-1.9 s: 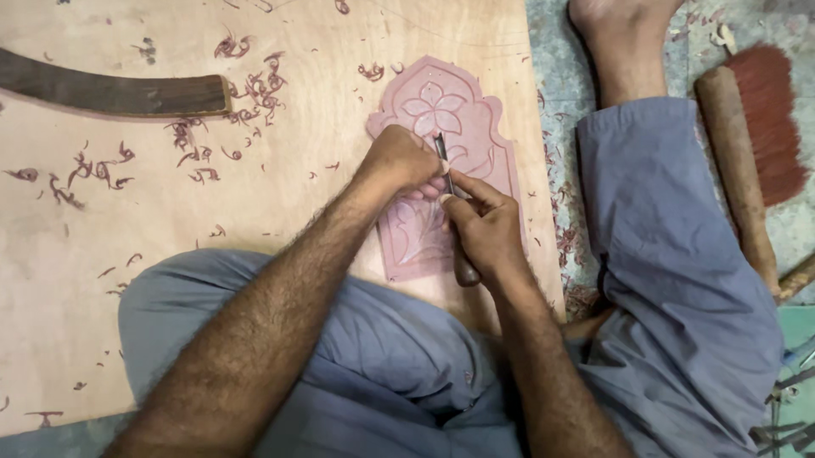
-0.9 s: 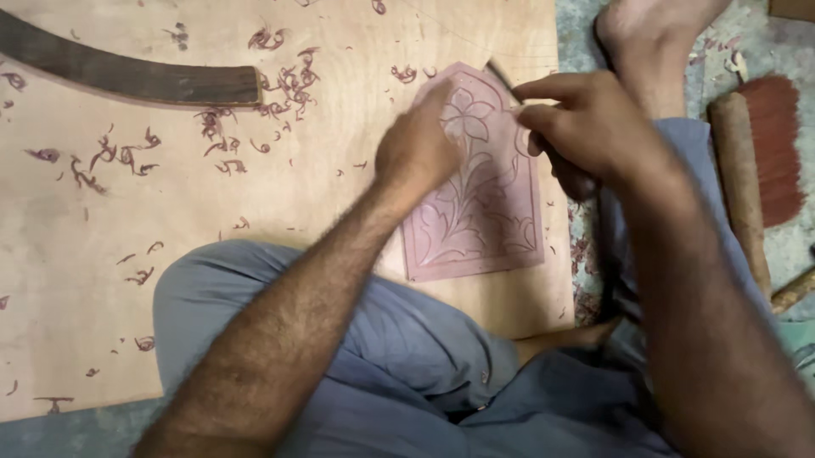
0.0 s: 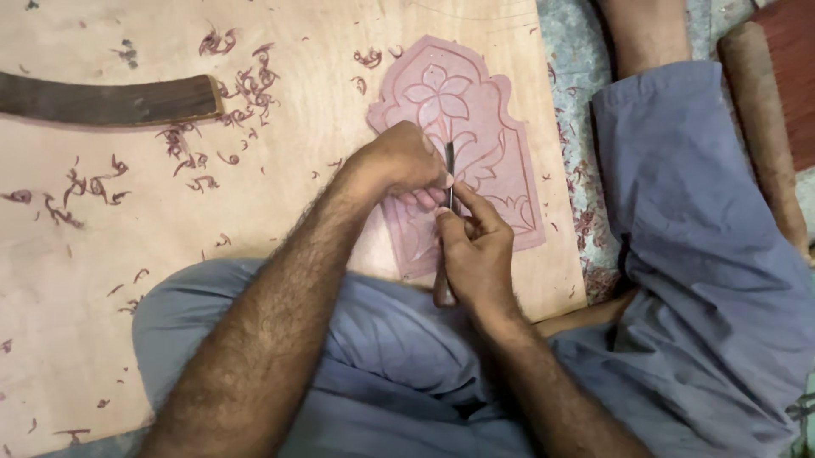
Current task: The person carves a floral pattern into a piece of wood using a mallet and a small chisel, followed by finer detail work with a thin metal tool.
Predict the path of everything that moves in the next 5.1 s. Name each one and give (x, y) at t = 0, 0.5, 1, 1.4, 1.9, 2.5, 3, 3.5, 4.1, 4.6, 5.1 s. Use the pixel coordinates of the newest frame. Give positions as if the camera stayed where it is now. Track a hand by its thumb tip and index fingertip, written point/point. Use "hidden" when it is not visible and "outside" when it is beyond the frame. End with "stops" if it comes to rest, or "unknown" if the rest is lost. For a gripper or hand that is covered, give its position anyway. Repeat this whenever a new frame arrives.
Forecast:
brown-handled carving chisel: (447, 226) (450, 226) (449, 222) (483, 213) (457, 218) (447, 219) (450, 214) (455, 215) (458, 210) (469, 203) (515, 123)
left hand: (447, 179)/(443, 186) (444, 178)/(446, 184) (444, 174)/(447, 182) (444, 150)/(437, 159) (431, 109)/(422, 132) (442, 168)/(443, 177) (440, 161)/(442, 172) (442, 162)/(443, 174) (439, 157)/(442, 168) (441, 151)/(443, 161) (445, 162)/(451, 137)
right hand: (445, 216)/(450, 186) (448, 214)/(453, 187) (446, 210)/(450, 182) (478, 205)/(482, 175) (454, 214)/(461, 178) (445, 213)/(452, 181) (448, 207)/(451, 173) (450, 208)/(451, 175) (452, 199)/(453, 167) (461, 191)/(456, 163) (494, 127)/(474, 118)

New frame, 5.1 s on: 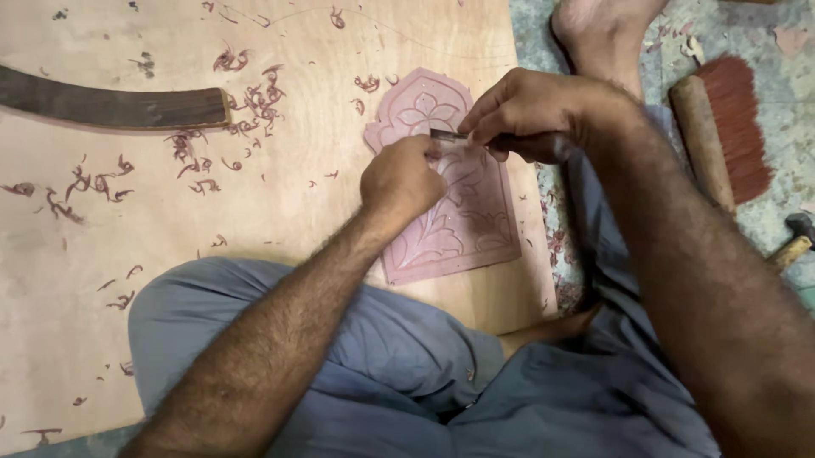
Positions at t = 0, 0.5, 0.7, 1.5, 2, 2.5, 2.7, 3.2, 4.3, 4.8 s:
brown-handled carving chisel: (497, 141) (473, 225) (455, 218) (448, 216) (449, 222) (453, 208) (486, 181) (478, 208) (451, 223) (455, 207)
left hand: (434, 176)/(439, 154) (408, 155)/(410, 152) (445, 183)/(439, 197) (438, 187)/(438, 196) (437, 188)/(438, 198) (437, 177)/(437, 189) (439, 181)/(443, 178) (458, 199)/(433, 155) (445, 181)/(440, 190) (447, 168)/(442, 180)
right hand: (479, 143)/(461, 136) (468, 211)/(466, 185) (452, 213)/(451, 184) (443, 205)/(439, 181) (444, 211)/(441, 186) (448, 197)/(442, 173) (479, 175)/(461, 163) (476, 192)/(473, 170) (449, 206)/(447, 181) (455, 190)/(450, 167)

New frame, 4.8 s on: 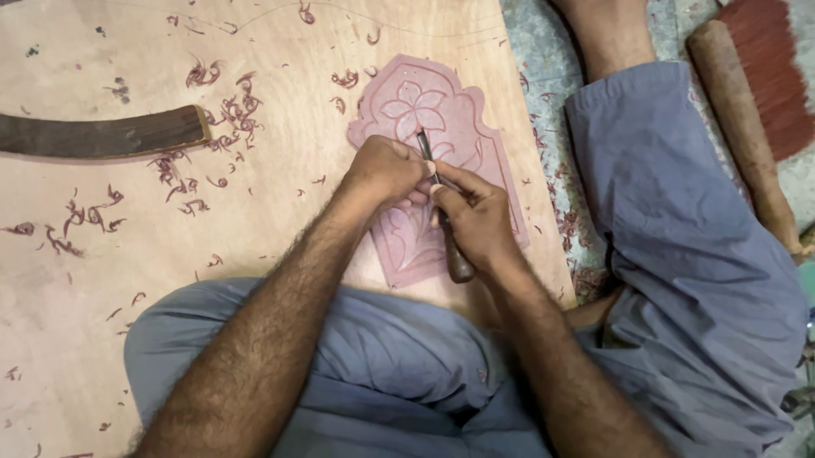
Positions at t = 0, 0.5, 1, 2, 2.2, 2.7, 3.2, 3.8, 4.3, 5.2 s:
brown-handled carving chisel: (442, 206) (485, 121) (480, 170) (447, 206) (451, 204) (490, 136) (522, 123) (522, 175) (775, 283) (688, 339)
left hand: (430, 165)/(427, 178) (418, 169)/(420, 144) (403, 159)/(373, 85) (440, 166)/(432, 180) (438, 166)/(437, 177) (439, 147)/(437, 156) (424, 123)/(416, 116) (376, 107)/(377, 93) (382, 138)/(391, 128) (390, 204)/(403, 194)
right hand: (438, 189)/(432, 164) (457, 118)/(446, 123) (468, 154)/(457, 131) (443, 187)/(436, 167) (447, 184)/(442, 165) (471, 131)/(457, 125) (509, 110)/(502, 97) (514, 169)/(510, 152) outside (695, 309)/(703, 321)

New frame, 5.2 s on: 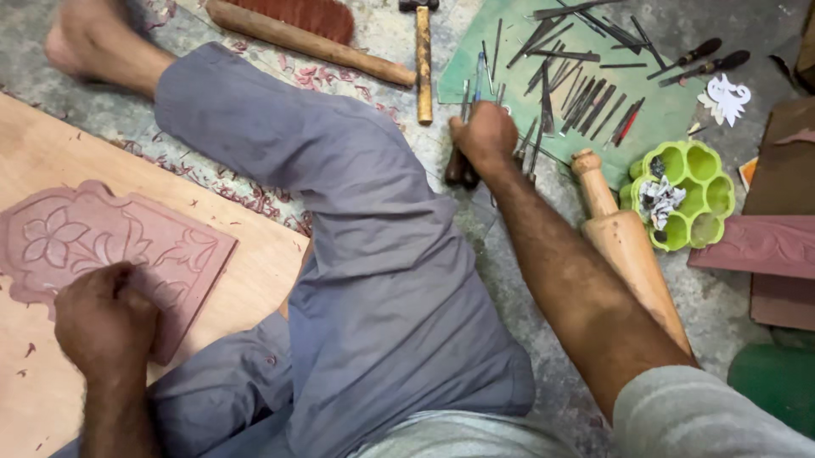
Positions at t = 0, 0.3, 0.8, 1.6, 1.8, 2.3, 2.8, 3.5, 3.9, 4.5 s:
brown-handled carving chisel: (490, 142) (471, 121) hidden hidden hidden hidden hidden hidden hidden hidden
black-handled chisel with brass ferrule: hidden (515, 172) (443, 134) outside outside outside outside outside outside outside
left hand: (119, 296)/(127, 277) (75, 300)/(79, 278) (50, 293)/(35, 262) outside outside outside outside outside outside outside
right hand: (455, 123)/(474, 123) (530, 144)/(538, 136) (408, 132)/(407, 98) outside (15, 304)/outside outside outside outside outside outside

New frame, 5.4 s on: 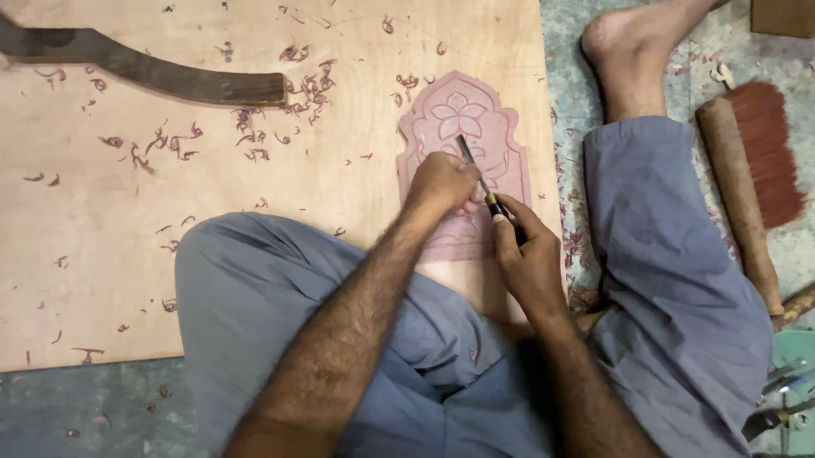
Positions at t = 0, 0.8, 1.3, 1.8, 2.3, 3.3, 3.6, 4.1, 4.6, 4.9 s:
black-handled chisel with brass ferrule: (492, 201) (505, 157) (489, 198) (489, 193) (492, 197) (574, 239) (572, 236) (602, 252) outside outside
left hand: (475, 168)/(474, 186) (458, 176)/(450, 154) (459, 160)/(457, 176) (477, 165)/(478, 184) (478, 173)/(477, 196) (466, 159)/(476, 123) (468, 165)/(482, 150) (460, 168)/(477, 141) (480, 193)/(481, 192) (472, 238)/(484, 232)
right hand: (500, 219)/(499, 196) (517, 166)/(510, 157) (495, 213)/(493, 194) (497, 209)/(491, 192) (500, 210)/(496, 193) (581, 257)/(578, 234) (579, 253)/(577, 232) (601, 268)/(601, 246) outside outside

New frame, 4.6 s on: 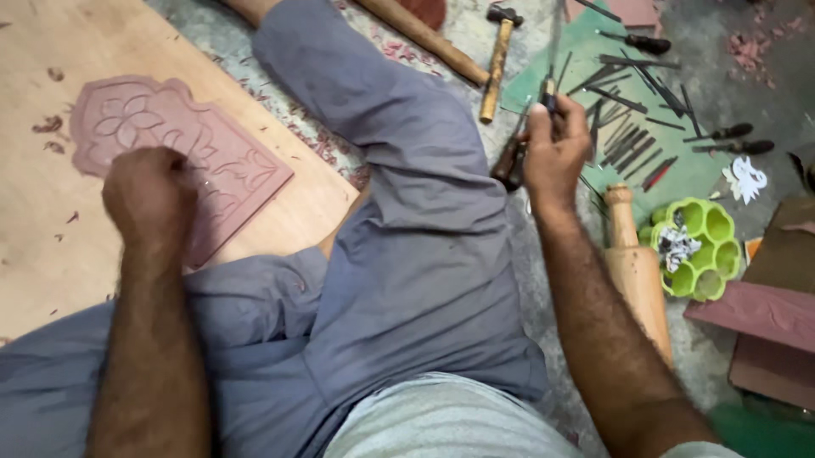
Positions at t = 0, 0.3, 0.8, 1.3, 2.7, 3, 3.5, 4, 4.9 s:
brown-handled carving chisel: (541, 141) (541, 141) (541, 141) (543, 167) outside outside outside outside outside
black-handled chisel with brass ferrule: (549, 92) (577, 181) (554, 170) hidden hidden hidden hidden hidden hidden
left hand: (175, 169)/(180, 166) (190, 214)/(202, 198) (281, 270)/(267, 269) (315, 281)/(295, 287) (23, 211)/(18, 204) (72, 192)/(73, 175) (44, 188)/outside (39, 191)/outside (59, 185)/(21, 172)
right hand: (534, 115)/(540, 103) (566, 176)/(575, 179) (541, 170)/(555, 170) (527, 149)/(533, 148) (222, 109)/(214, 87) (65, 137)/(73, 115) outside outside outside

